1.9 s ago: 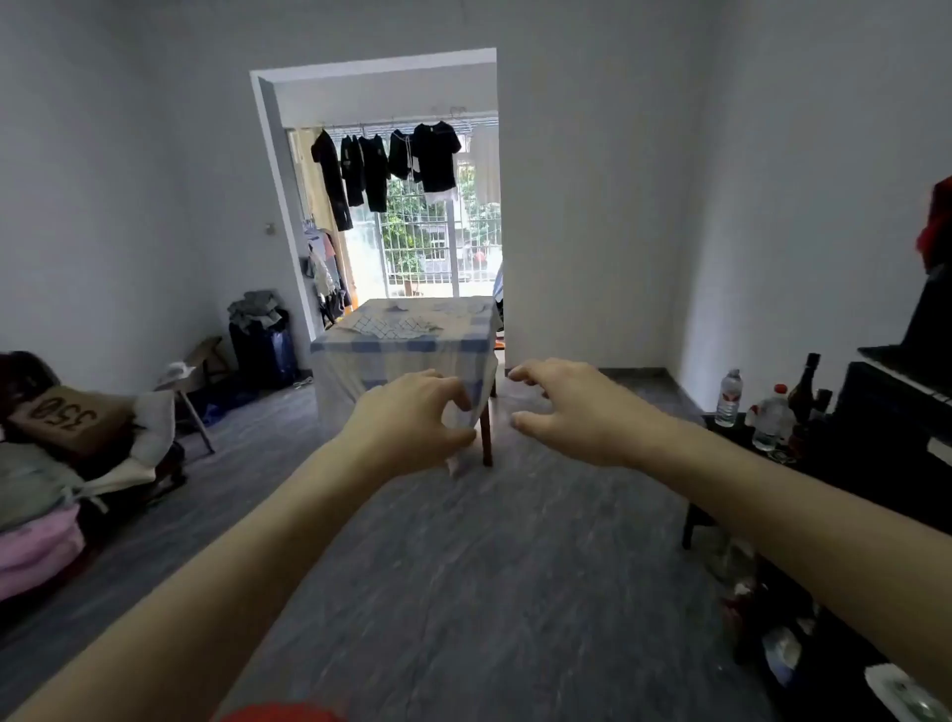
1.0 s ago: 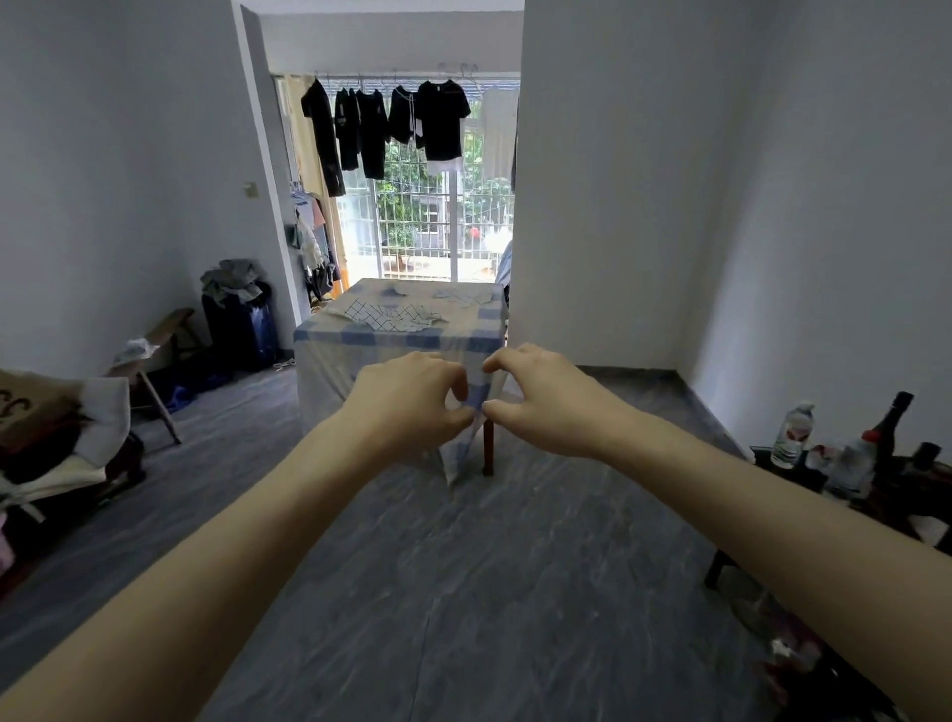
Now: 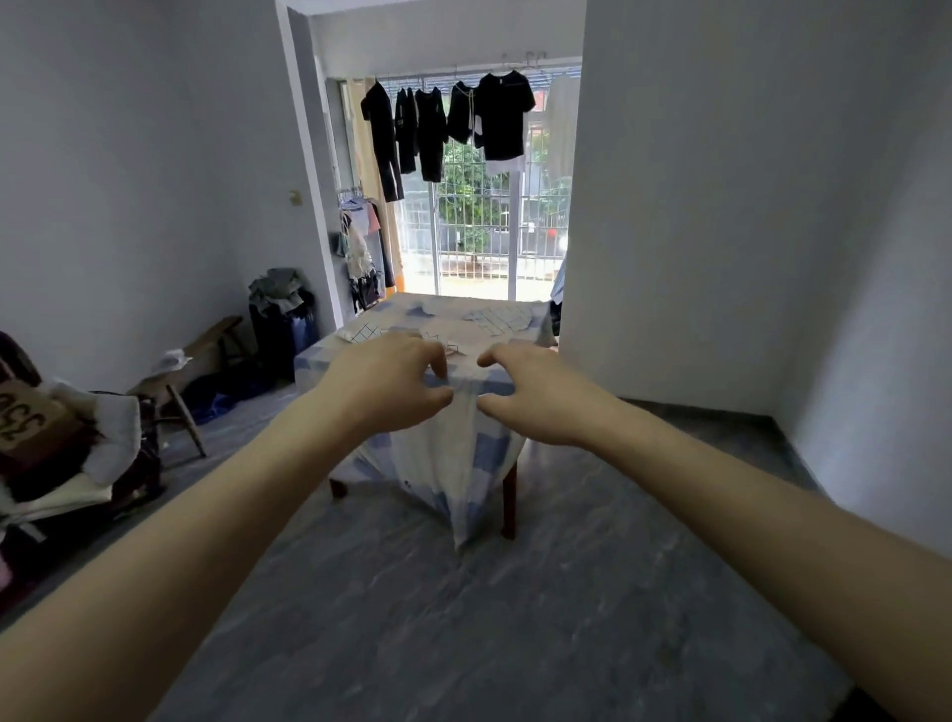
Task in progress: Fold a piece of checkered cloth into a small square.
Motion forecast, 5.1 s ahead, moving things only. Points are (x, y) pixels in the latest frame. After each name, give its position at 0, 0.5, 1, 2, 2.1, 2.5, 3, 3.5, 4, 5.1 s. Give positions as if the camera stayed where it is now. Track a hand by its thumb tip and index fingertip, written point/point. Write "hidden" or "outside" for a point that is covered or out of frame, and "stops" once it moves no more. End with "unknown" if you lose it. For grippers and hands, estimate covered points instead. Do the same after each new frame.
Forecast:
left hand: (457, 382)/(448, 367) (415, 341)/(408, 330) (389, 295)/(388, 290) (426, 246)/(423, 244) (425, 246)/(423, 244) (414, 249)/(412, 249) (388, 242)/(387, 242) (399, 247)/(398, 248) (418, 294)/(417, 298) (425, 348)/(427, 344)
right hand: (476, 394)/(473, 351) (410, 331)/(418, 303) (394, 286)/(400, 264) (425, 239)/(431, 229) (426, 239)/(431, 230) (422, 244)/(425, 237) (397, 232)/(400, 227) (404, 238)/(409, 235) (426, 274)/(429, 273) (446, 326)/(451, 332)

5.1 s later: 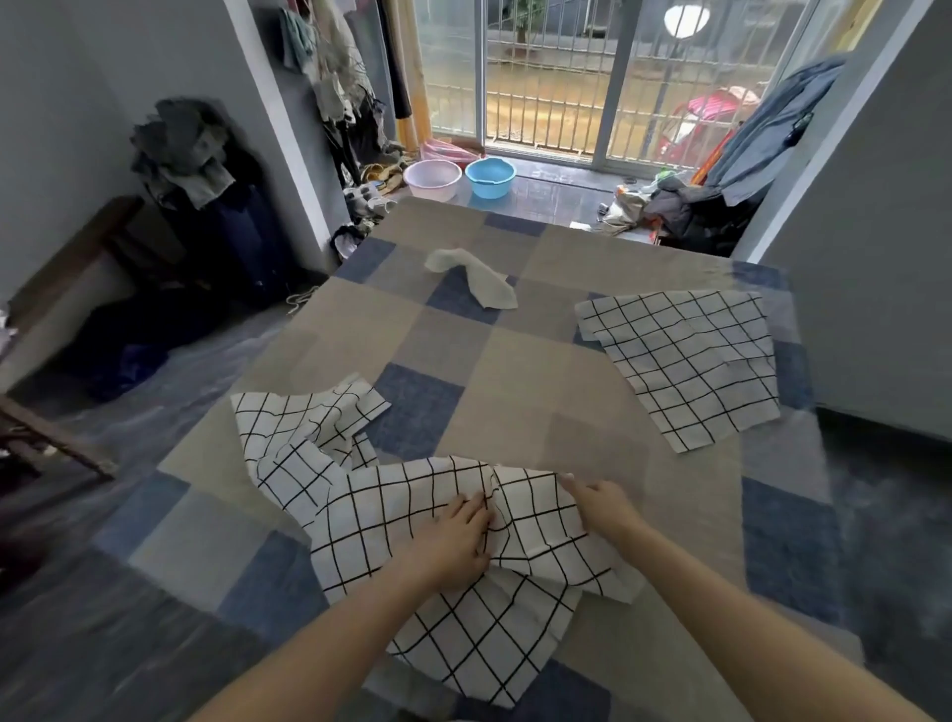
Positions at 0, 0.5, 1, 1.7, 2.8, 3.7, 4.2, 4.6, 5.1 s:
white checkered cloth: (473, 573) (479, 559) (566, 546) (674, 347) (590, 543) (578, 546) stops
left hand: (487, 551)/(490, 504) (428, 489)/(433, 449) (439, 476)/(435, 485) (511, 183)/(512, 170) (412, 593)/(426, 588) (547, 531)/(552, 488) (541, 493)/(542, 449) (552, 508)/(543, 449) (550, 499)/(543, 450)
right hand: (560, 473)/(579, 509) (580, 474)/(585, 489) (750, 465)/(742, 466) outside (754, 666)/(775, 657) (628, 535)/(640, 493) (572, 495)/(581, 456) (639, 487)/(656, 453) (592, 565)/(614, 525)

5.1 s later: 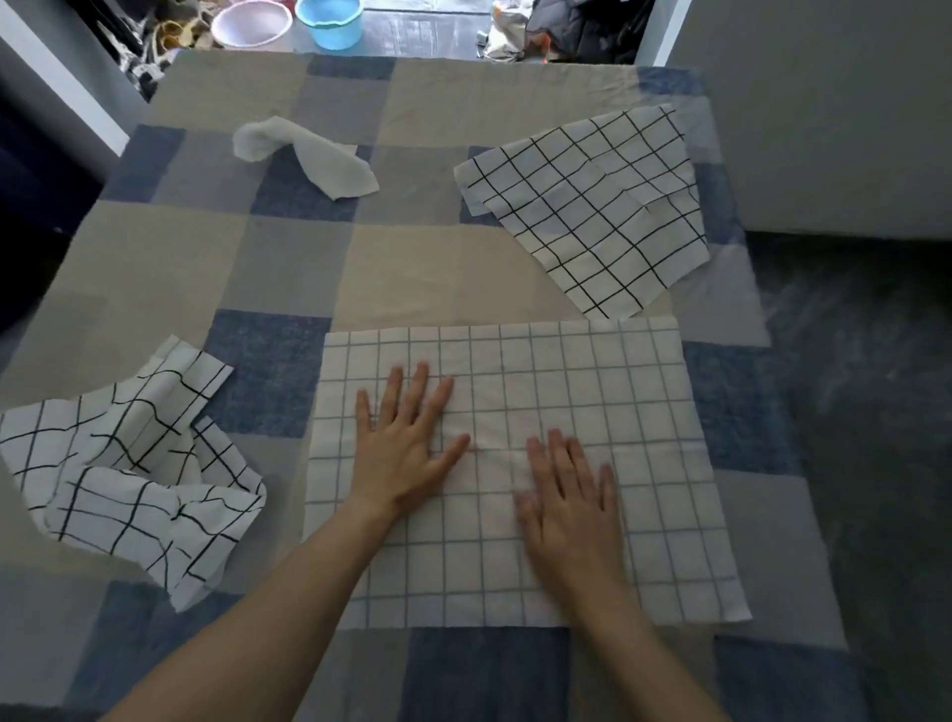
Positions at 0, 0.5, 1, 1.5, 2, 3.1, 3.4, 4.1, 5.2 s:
white checkered cloth: (509, 464) (505, 470) (494, 483) (496, 486) (496, 493) (498, 475) (500, 472) (479, 489) (488, 496)
left hand: (464, 434)/(445, 374) (487, 562)/(489, 499) (410, 627)/(372, 529) (399, 619)/(369, 536) (360, 630)/(367, 536) (387, 593)/(366, 534) (411, 596)/(370, 538) (311, 569)/(352, 532) (327, 458)/(334, 436)
right hand: (528, 493)/(544, 439) (625, 520)/(648, 470) (550, 567)/(571, 503) (625, 604)/(658, 546) (544, 628)/(555, 559) (558, 546)/(564, 564) (556, 545)/(562, 563) (663, 594)/(632, 561) (687, 520)/(686, 531)

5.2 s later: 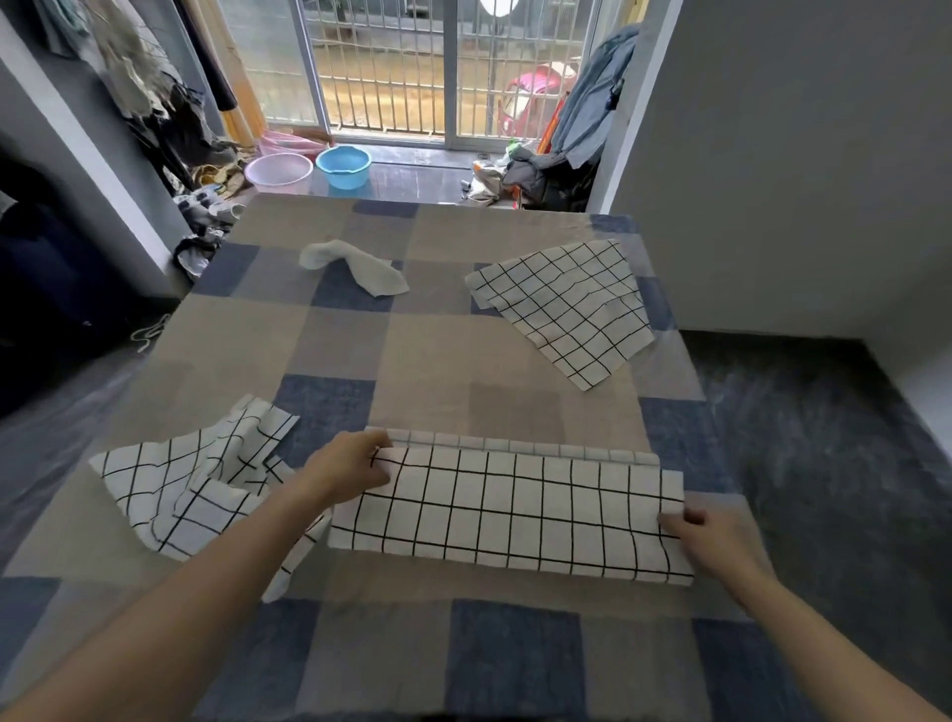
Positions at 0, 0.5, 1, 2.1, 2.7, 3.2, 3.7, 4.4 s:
left hand: (385, 478)/(390, 462) (495, 534)/(506, 499) (486, 518)/(485, 476) (484, 510)/(486, 471) (595, 506)/(597, 466) (504, 503)/(514, 468) (436, 499)/(427, 453) (446, 518)/(427, 453)
right hand: (660, 520)/(660, 529) (645, 488)/(654, 505) (640, 478)/(650, 499) (526, 496)/(536, 455) (586, 513)/(604, 467) (583, 501)/(601, 463) (616, 511)/(621, 476) (597, 483)/(599, 451)

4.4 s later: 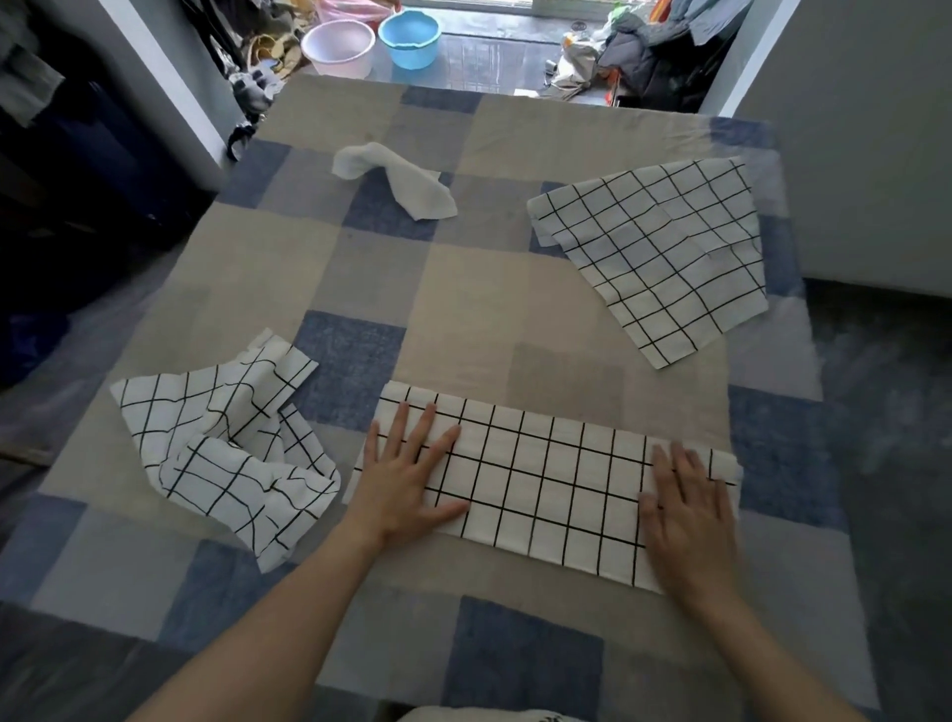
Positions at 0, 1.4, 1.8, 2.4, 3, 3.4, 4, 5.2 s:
white checkered cloth: (543, 487) (550, 486) (549, 482) (601, 446) (689, 470) (625, 480) (579, 412) (512, 491)
left hand: (465, 503)/(453, 425) (528, 533)/(524, 532) (539, 572)/(539, 531) (528, 439)/(545, 433) (481, 385)/(478, 386) (459, 424)/(454, 419) (489, 551)/(486, 550) (416, 449)/(431, 418)
right hand: (653, 494)/(662, 450) (636, 598)/(623, 547) (742, 598)/(725, 547) (794, 521)/(793, 517) outside (827, 421)/(829, 436) (656, 182)/(657, 194) (524, 504)/(530, 508)

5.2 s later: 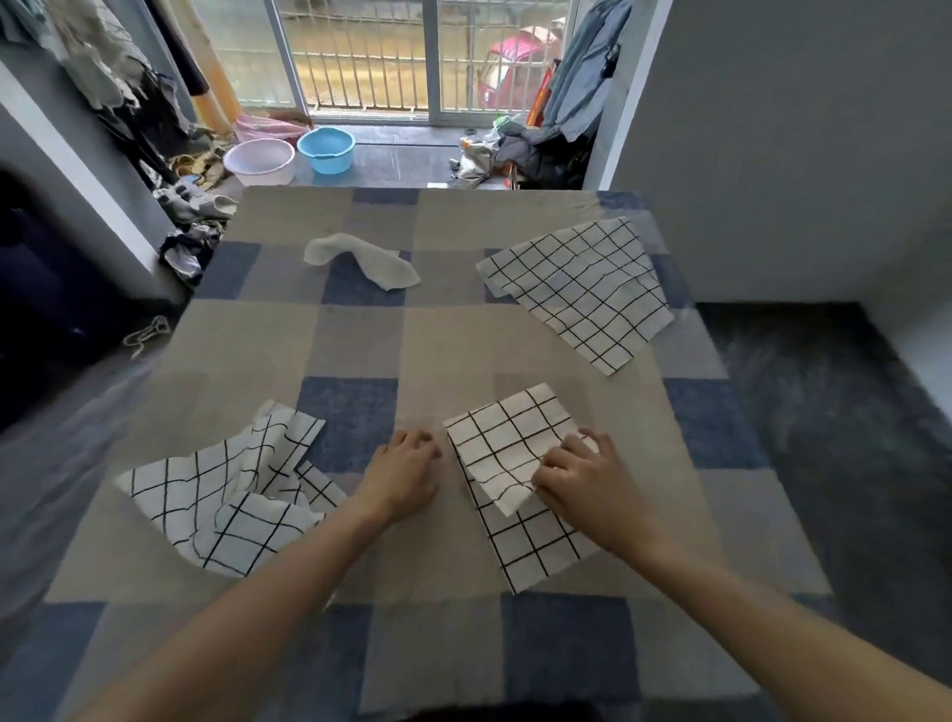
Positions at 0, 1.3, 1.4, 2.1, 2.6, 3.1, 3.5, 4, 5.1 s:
white checkered cloth: (528, 479) (535, 494) (535, 496) (529, 497) (532, 496) (530, 496) (527, 497) (529, 499) (535, 500)
left hand: (435, 471)/(440, 445) (505, 526)/(494, 439) (504, 527)/(491, 440) (509, 522)/(497, 444) (505, 546)/(496, 443) (544, 495)/(524, 453) (540, 586)/(517, 480) (499, 538)/(510, 454) (494, 459)/(486, 426)
right hand: (541, 486)/(545, 490) (501, 459)/(496, 431) (483, 452)/(482, 422) (539, 436)/(548, 404) (531, 490)/(529, 447) (539, 495)/(537, 451) (537, 493)/(535, 450) (540, 497)/(538, 455) (529, 432)/(535, 407)

